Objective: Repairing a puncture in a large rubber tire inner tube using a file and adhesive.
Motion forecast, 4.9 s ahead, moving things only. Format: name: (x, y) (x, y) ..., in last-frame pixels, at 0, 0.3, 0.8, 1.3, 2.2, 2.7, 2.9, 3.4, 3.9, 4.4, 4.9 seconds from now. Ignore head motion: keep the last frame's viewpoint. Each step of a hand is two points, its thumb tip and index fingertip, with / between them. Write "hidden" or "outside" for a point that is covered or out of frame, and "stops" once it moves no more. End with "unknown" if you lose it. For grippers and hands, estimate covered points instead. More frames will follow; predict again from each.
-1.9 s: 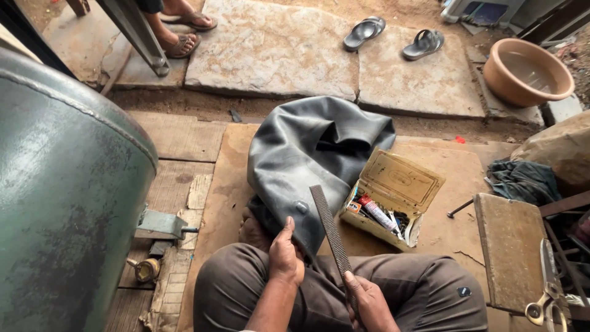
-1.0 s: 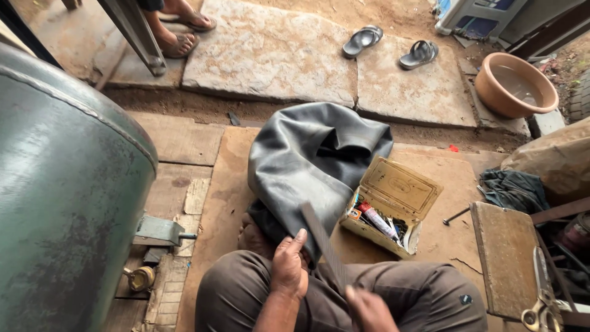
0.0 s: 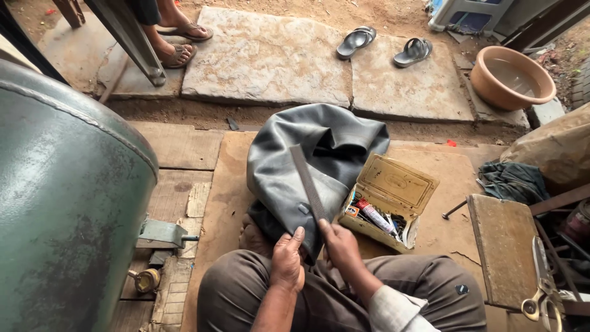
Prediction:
long flat metal file: (311, 192) (329, 255) (310, 214) (311, 193) (329, 236) (315, 201) (319, 251) (316, 219) (310, 195) (315, 219) (319, 246)
left hand: (299, 229)/(305, 229) (302, 228)/(306, 231) (301, 233)/(302, 234) (301, 231)/(304, 229) (307, 236)/(307, 228) (304, 242)/(302, 237) stops
right hand: (325, 225)/(323, 245) (351, 295)/(352, 308) (334, 254)/(336, 268) (328, 234)/(329, 254) (352, 273)/(353, 287) (329, 238)/(329, 257) (341, 286)/(343, 296) (334, 256)/(334, 270) (323, 233)/(322, 252) (332, 253)/(329, 268) (341, 282)/(338, 301)

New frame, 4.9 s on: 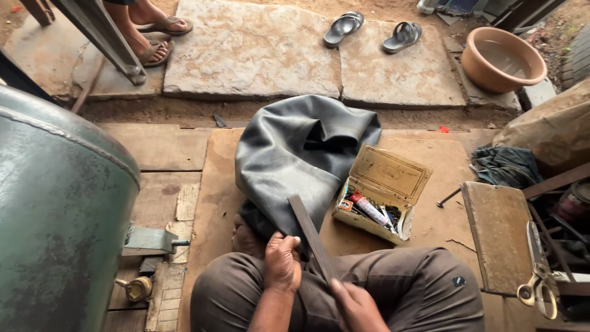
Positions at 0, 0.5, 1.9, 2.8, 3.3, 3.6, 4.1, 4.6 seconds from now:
long flat metal file: (313, 240) (323, 232) (320, 247) (309, 196) (318, 234) (327, 190) (307, 197) (328, 204)
right hand: (336, 274)/(334, 293) (344, 267)/(349, 286) (345, 282)/(347, 303) (323, 227)/(321, 246) (336, 267)/(336, 289) (338, 224)/(338, 245) (325, 227)/(325, 246) (342, 229)/(348, 247)

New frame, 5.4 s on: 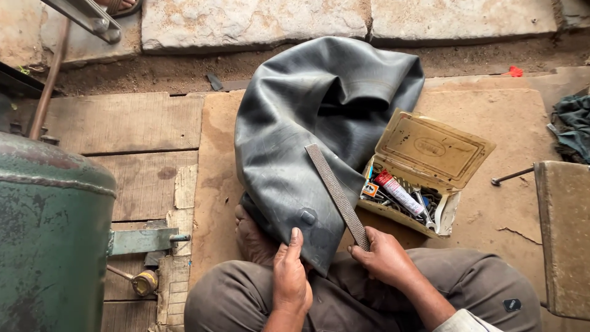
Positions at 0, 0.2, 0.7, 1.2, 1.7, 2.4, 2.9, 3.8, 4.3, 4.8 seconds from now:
long flat metal file: (338, 198) (337, 198) (338, 203) (345, 219) (345, 219) (345, 219) (345, 219) (345, 219) (338, 207) (373, 234)
white adhesive tube with red cap: (400, 194) (400, 194) (400, 194) (400, 194) (395, 199) (405, 189) (406, 194) (398, 202) (400, 216) (400, 216)
black rubber inner tube: (315, 134) (315, 135) (315, 145) (320, 157) (322, 158) (317, 161) (318, 167) (316, 167) (309, 168) (303, 171)
left hand: (292, 231)/(306, 225) (291, 231)/(306, 226) (289, 232)/(305, 229) (297, 233)/(311, 230) (296, 229)/(308, 227) (296, 229)/(307, 227) (298, 238)/(303, 229) (292, 241)/(310, 229) (291, 240)/(309, 229) (279, 241)/(300, 224)
right hand: (350, 248)/(357, 245) (348, 247)/(358, 244) (355, 225)/(352, 226) (378, 208)/(383, 207) (404, 212)/(411, 200) (412, 196)/(421, 191) (426, 196)/(426, 194) (412, 204)/(419, 199) (351, 267)/(364, 235) (360, 297)/(365, 285)

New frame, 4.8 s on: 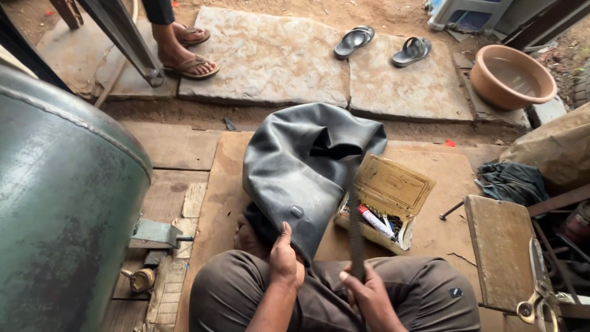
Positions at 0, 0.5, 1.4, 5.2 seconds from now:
long flat metal file: (355, 232) (332, 226) (321, 215) (347, 226)
black rubber inner tube: (306, 171) (305, 168) (301, 168) (316, 164)
left hand: (282, 222)/(298, 215) (280, 221)/(294, 214) (295, 228)/(299, 221) (301, 243)/(296, 243)
right hand: (344, 274)/(348, 268) (349, 270)/(346, 286) (337, 255)/(336, 273) outside

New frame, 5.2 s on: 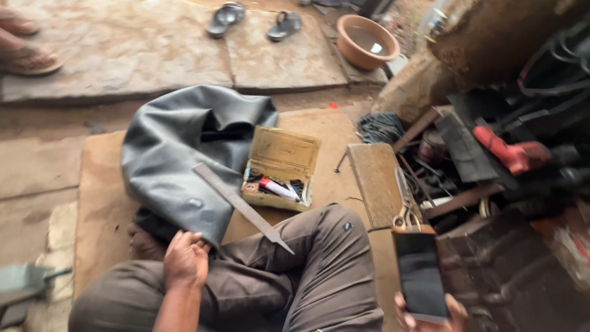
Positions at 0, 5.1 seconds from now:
left hand: (197, 236)/(190, 238) (251, 237)/(247, 225)
right hand: (450, 299)/(401, 305) (429, 318)/(424, 304)

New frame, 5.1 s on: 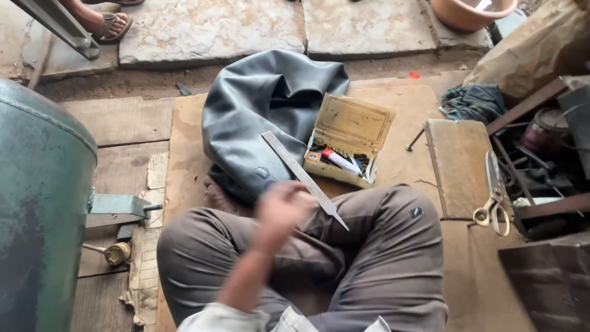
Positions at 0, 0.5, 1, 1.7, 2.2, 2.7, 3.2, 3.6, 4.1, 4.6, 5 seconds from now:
long flat metal file: (300, 173) (300, 173) (300, 173) (292, 166) (293, 164) (292, 151) (296, 197) (287, 153) (265, 132) (271, 166) (295, 190)
black rubber inner tube: (265, 117) (265, 117) (259, 116) (263, 123) (267, 120) (258, 117) (250, 114) (245, 113) (251, 113) (260, 116) (252, 110)
left hand: (312, 203)/(309, 191) (227, 165)/(218, 162) (241, 175)/(225, 173) (259, 206)/(263, 201) (258, 177)/(263, 174) (240, 166)/(253, 159) (238, 166)/(249, 160) (236, 166)/(247, 159) (244, 171)/(257, 167) (249, 170)/(261, 167) (264, 179)/(260, 171)
right hand: (502, 331)/(497, 315) (457, 241)/(461, 233) unknown

